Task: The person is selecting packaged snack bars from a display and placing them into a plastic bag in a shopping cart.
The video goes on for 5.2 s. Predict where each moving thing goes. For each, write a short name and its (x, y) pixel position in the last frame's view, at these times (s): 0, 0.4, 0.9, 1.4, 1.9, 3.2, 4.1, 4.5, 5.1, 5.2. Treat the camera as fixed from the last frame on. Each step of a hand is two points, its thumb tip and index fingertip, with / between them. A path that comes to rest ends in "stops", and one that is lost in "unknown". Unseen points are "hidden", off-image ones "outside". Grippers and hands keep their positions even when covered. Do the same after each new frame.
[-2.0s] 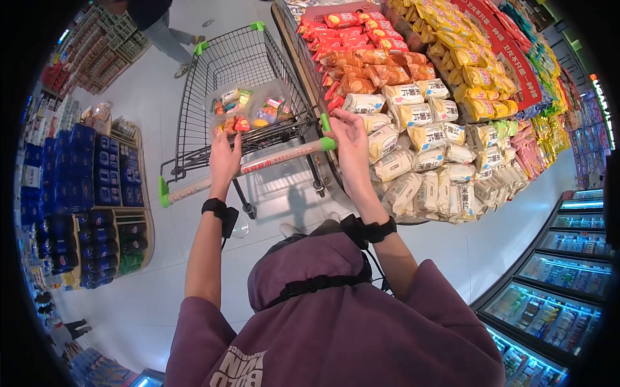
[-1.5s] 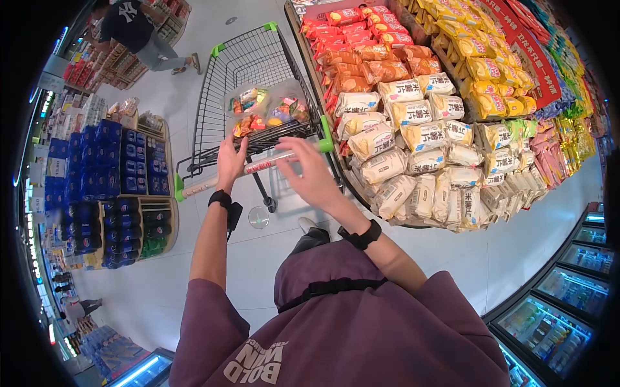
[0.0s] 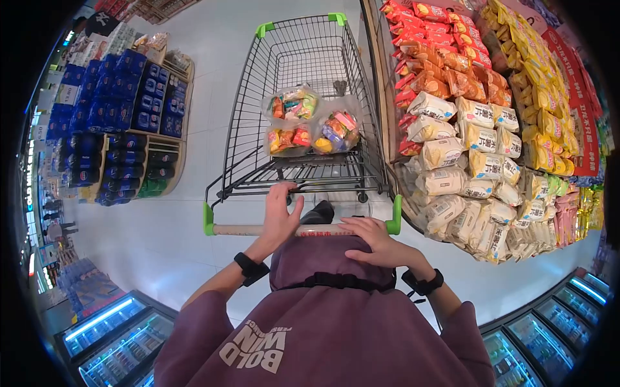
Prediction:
orange snack packet: (345, 121) (345, 121) (336, 119) (345, 123) (326, 108) (395, 209) (406, 209) (406, 196) (413, 191) (414, 197)
clear plastic bag with blue, yellow and pink snacks: (336, 129) (336, 129) (334, 129) (332, 136) (326, 127) (408, 188) stops
left hand: (302, 198)/(295, 189) (305, 144)/(303, 142) (311, 147)/(312, 147) (315, 151)/(315, 154) (312, 112)/(317, 123) (383, 219)/(387, 190) (392, 211)/(391, 196) (365, 181)/(368, 187) (378, 188)/(385, 186) (377, 188)/(380, 190)
right hand: (348, 257)/(341, 226) (323, 174)/(328, 166) (333, 126)/(336, 125) (327, 134)/(337, 125) (318, 110)/(332, 114) (439, 219)/(436, 214) (439, 226)/(439, 223) (450, 212)/(451, 211) (457, 198)/(455, 199) (458, 206)/(456, 206)

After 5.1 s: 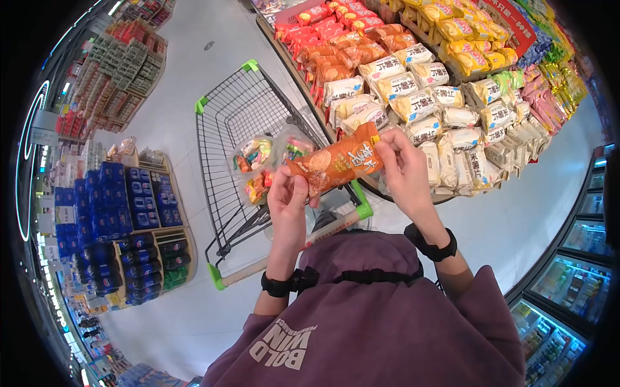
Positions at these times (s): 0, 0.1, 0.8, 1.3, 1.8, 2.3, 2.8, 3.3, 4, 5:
orange snack packet: (334, 163) (335, 167) (349, 190) (347, 175) (337, 169) (342, 171) (336, 187) (331, 186) (339, 188) (337, 175)
left hand: (295, 175)/(304, 171) (293, 175)/(299, 176) (315, 198)/(315, 207) (298, 181)/(304, 190) (299, 183)/(308, 191) (304, 187)/(309, 194) (347, 211)/(332, 177) (342, 207)/(327, 174) (349, 208)/(336, 176) (345, 196)/(320, 164)
right hand: (378, 145)/(379, 147) (380, 150)/(381, 152) (383, 148)/(378, 154) (388, 145)/(384, 155) (378, 162)/(375, 171) (391, 157)/(391, 162) (358, 167)/(356, 160) (341, 205)/(339, 166) (347, 191)/(352, 157) (355, 174)/(346, 149)

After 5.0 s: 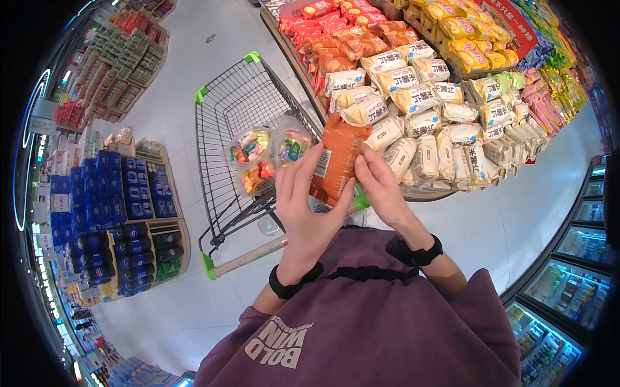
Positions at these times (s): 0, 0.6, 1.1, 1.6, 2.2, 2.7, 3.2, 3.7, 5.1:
orange snack packet: (337, 160) (346, 161) (348, 161) (342, 160) (343, 149) (320, 172) (322, 170) (338, 165) (336, 184)
left hand: (344, 181)/(321, 145) (346, 187)/(334, 155) (345, 189)/(338, 159) (347, 185)/(327, 152) (317, 164)/(322, 148) (292, 165)/(317, 150) (295, 162)/(327, 155) (348, 181)/(326, 146) (333, 185)/(318, 165)
right hand: (355, 159)/(346, 136) (360, 160)/(342, 140) (361, 164)/(344, 143) (360, 162)/(347, 138) (335, 175)/(356, 147) (320, 186)/(340, 171) (335, 175)/(341, 161) (357, 165)/(353, 150) (348, 194)/(354, 159)

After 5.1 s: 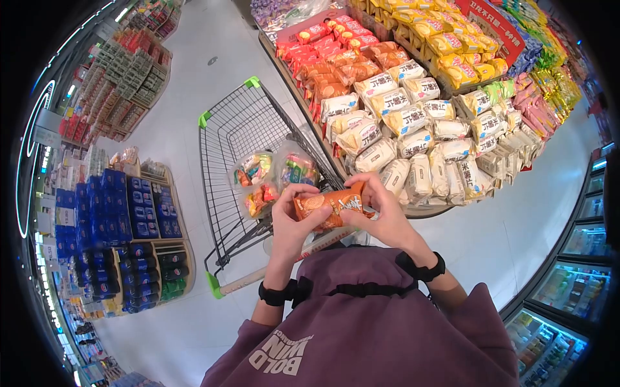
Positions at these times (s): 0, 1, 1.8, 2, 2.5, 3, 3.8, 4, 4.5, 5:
wire shopping cart with green corners: (265, 174) (253, 154) (224, 137) (219, 134) (222, 126) (232, 119) (234, 104) stops
orange snack packet: (331, 207) (295, 193) (258, 146) (252, 139) (243, 133) (302, 90) (327, 43) (331, 40) stops
left hand: (329, 208)/(314, 190) (281, 198)/(289, 205) (268, 211)/(271, 201) (257, 203)/(265, 189) (246, 192)/(262, 179) (262, 185)/(272, 173) (326, 40)/(324, 41) (325, 42)/(323, 41) (317, 43)/(321, 45) (308, 40)/(312, 45)
right hand: (343, 216)/(348, 183) (300, 206)/(300, 180) (260, 158)/(262, 137) (253, 151)/(255, 130) (242, 146)/(248, 123) (322, 105)/(306, 66) (334, 50)/(327, 34) (336, 37)/(340, 25) (346, 32)/(349, 40) (349, 28)/(354, 31)

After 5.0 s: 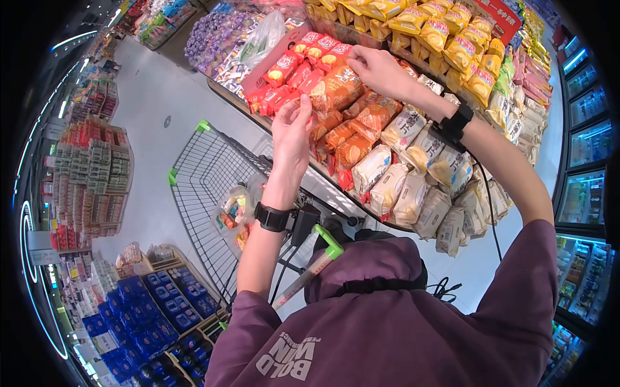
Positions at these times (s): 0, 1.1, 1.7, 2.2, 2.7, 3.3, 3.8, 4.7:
orange snack packet: (335, 89) (337, 88) (335, 82) (340, 88) (344, 88) (352, 95) (350, 101) (347, 95)
left hand: (302, 95)/(306, 99) (302, 98)/(305, 98) (313, 108)/(312, 108) (310, 100)/(309, 98) (319, 99)/(313, 102) (340, 108)/(329, 101) (341, 105)/(336, 106) (373, 121)/(364, 97)
right hand: (348, 60)/(352, 61) (360, 68)/(370, 75) (363, 62)/(371, 70) (364, 70)/(368, 80) (365, 67)/(371, 68) (375, 78)/(371, 75) (369, 99)/(355, 87) (371, 94)/(366, 87)

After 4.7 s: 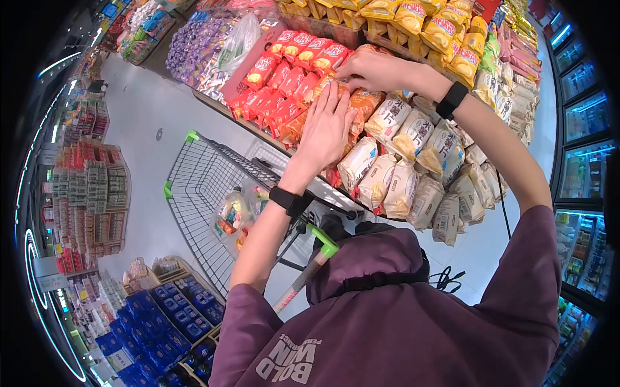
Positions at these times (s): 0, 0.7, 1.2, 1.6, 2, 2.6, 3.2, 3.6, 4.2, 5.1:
wire shopping cart with green corners: (232, 210) (232, 210) (232, 210) (232, 210) (232, 210) (232, 210) (238, 224) (238, 221) (245, 222) (274, 233)
right hand: (349, 86)/(343, 80) (353, 105)/(337, 85) (360, 114)/(339, 86) (350, 110)/(336, 84) (358, 115)/(339, 89) (305, 199)/(289, 158) (287, 254)/(290, 240) (293, 248)/(294, 233) (306, 249)/(308, 232) (362, 272)/(363, 259)

